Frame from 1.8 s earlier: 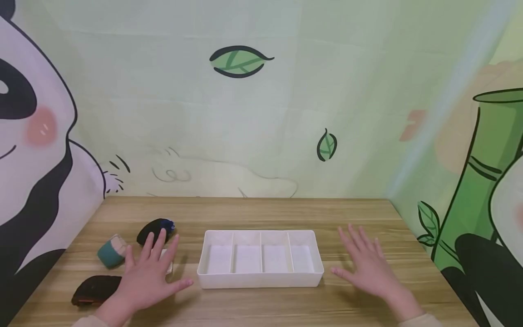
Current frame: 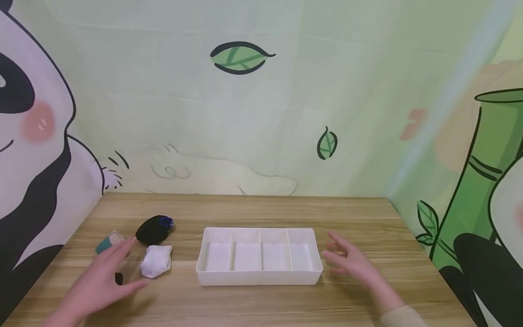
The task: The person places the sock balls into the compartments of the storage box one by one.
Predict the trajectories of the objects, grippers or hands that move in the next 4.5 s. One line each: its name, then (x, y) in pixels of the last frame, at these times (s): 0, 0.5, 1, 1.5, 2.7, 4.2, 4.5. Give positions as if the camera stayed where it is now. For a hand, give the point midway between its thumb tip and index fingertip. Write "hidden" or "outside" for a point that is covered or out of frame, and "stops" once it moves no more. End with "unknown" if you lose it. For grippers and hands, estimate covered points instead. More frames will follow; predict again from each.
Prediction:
black sock ball with orange accents: (118, 279) (118, 279) (118, 279) (118, 279) (94, 287) (122, 262) (134, 256)
left hand: (150, 252) (130, 257) (118, 271) (119, 272) (118, 272) (142, 247) (152, 242)
right hand: (318, 235) (313, 236) (311, 236) stops

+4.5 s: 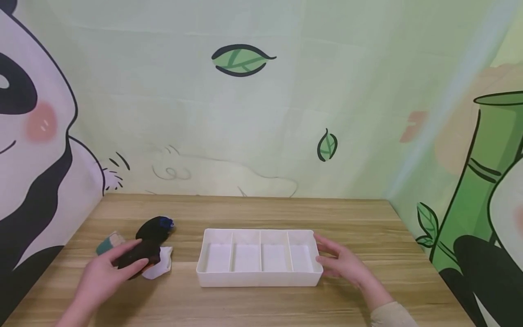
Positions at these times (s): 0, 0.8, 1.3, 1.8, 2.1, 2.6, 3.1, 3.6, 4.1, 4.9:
black sock ball with orange accents: (138, 255) (166, 245) (191, 239) (219, 241) (242, 242) (267, 242) (284, 238) (292, 237) (299, 235) (302, 236)
left hand: (152, 243) (176, 232) (198, 225) (223, 229) (244, 232) (268, 232) (281, 228) (289, 228) (293, 228) (295, 230)

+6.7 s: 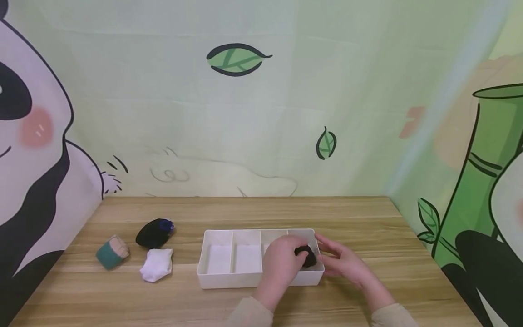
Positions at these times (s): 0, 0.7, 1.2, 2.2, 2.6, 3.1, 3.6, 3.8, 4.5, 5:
left hand: (300, 241) (298, 235) (290, 230) (253, 221) (236, 217) (214, 216) (196, 216) (193, 219) (179, 235) (172, 246)

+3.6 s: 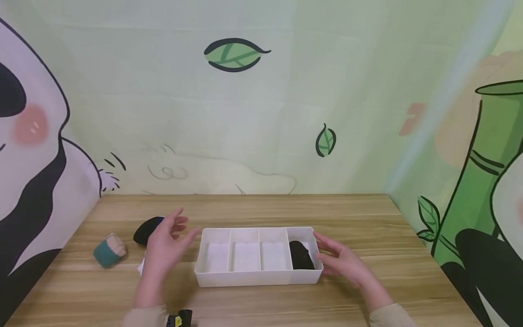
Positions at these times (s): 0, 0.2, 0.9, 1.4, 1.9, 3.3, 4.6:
white sock ball: (141, 267) (141, 267) (141, 267) (141, 267) (141, 267) (157, 266) (172, 252)
left hand: (194, 214) (191, 217) (177, 233) (170, 244) (169, 251) (168, 255) (182, 243)

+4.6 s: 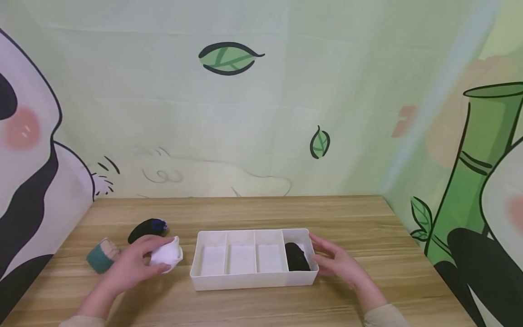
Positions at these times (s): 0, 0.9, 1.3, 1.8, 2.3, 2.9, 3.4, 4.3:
white sock ball: (166, 255) (185, 245) (203, 243) (224, 247) (245, 248) (266, 249) (273, 249) (270, 258)
left hand: (177, 246) (193, 238) (210, 237) (230, 241) (249, 241) (267, 242) (271, 241) (267, 237)

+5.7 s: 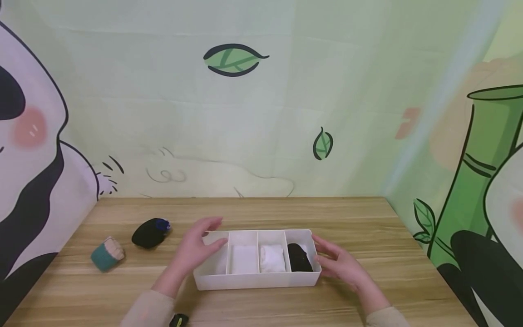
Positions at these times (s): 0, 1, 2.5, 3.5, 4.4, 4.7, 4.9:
teal and beige sock ball: (107, 254) (107, 254) (107, 254) (110, 251) (121, 253) (131, 253) (138, 252)
left hand: (225, 224) (189, 218) (132, 227) (127, 238) (137, 242) (148, 242) (155, 242)

